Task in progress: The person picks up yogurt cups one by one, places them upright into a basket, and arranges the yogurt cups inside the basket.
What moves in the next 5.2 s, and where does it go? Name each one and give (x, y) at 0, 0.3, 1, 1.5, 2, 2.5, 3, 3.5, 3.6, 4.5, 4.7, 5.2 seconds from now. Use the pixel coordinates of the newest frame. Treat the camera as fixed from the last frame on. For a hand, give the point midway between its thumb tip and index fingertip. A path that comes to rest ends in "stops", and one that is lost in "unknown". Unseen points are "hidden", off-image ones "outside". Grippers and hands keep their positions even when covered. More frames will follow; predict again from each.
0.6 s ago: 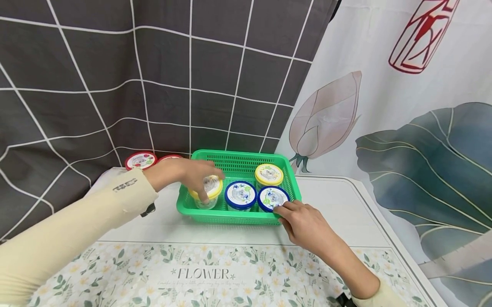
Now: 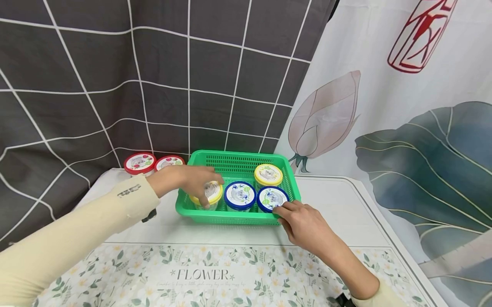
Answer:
left hand: (220, 196) (220, 200) (222, 198) (224, 194) (223, 190) (220, 182) (215, 176) (211, 171) (209, 170) (189, 161) (185, 161) (171, 161)

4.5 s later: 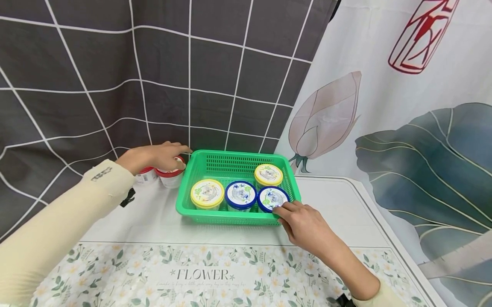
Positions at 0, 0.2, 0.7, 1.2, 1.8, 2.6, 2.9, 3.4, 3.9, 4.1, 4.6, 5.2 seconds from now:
left hand: (190, 160) (185, 160) (171, 161) (160, 163) (155, 163) (155, 165) (153, 166) (151, 168) (150, 167) (150, 167) stops

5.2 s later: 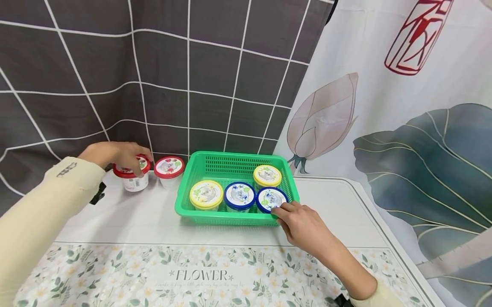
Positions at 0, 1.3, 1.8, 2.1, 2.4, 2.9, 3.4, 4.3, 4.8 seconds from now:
red-lidded yogurt cup: (133, 172) (140, 160) (144, 156) (149, 155) (158, 153) (167, 153) (178, 154) (196, 157) (203, 157)
left hand: (146, 169) (154, 157) (157, 153) (164, 151) (172, 151) (180, 149) (193, 152) (209, 156) (217, 156)

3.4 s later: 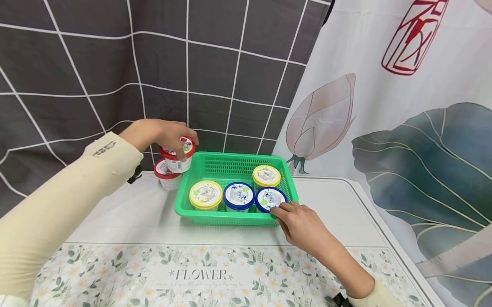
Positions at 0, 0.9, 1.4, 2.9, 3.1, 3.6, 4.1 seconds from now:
red-lidded yogurt cup: (178, 154) (196, 158) (203, 158) (219, 162) (221, 163) (225, 166) (228, 169)
left hand: (192, 153) (209, 156) (216, 157) (233, 162) (236, 162) (239, 166) (243, 167)

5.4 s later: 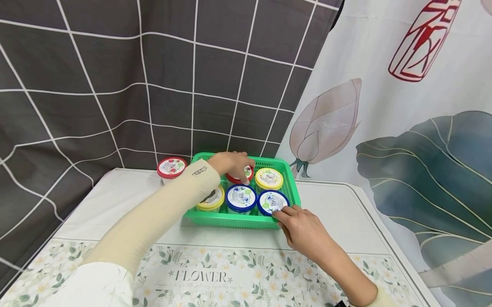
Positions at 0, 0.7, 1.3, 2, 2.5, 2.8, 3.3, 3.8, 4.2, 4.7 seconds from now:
left hand: (254, 176) (255, 177) (256, 178) (256, 177) (251, 175) (247, 174) (241, 173) (233, 169) (226, 164) (218, 163)

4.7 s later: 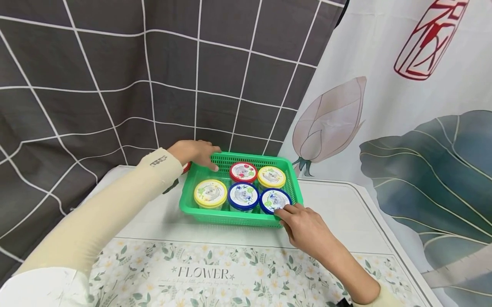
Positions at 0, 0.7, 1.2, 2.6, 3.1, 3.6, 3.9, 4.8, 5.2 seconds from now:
red-lidded yogurt cup: (185, 169) (185, 169) (185, 169) (176, 170) (176, 170) (176, 170) (176, 170) (171, 169) (166, 165)
left hand: (221, 161) (206, 155) (197, 156) (185, 166) (184, 167) (184, 168) (185, 169) (181, 167) (177, 162)

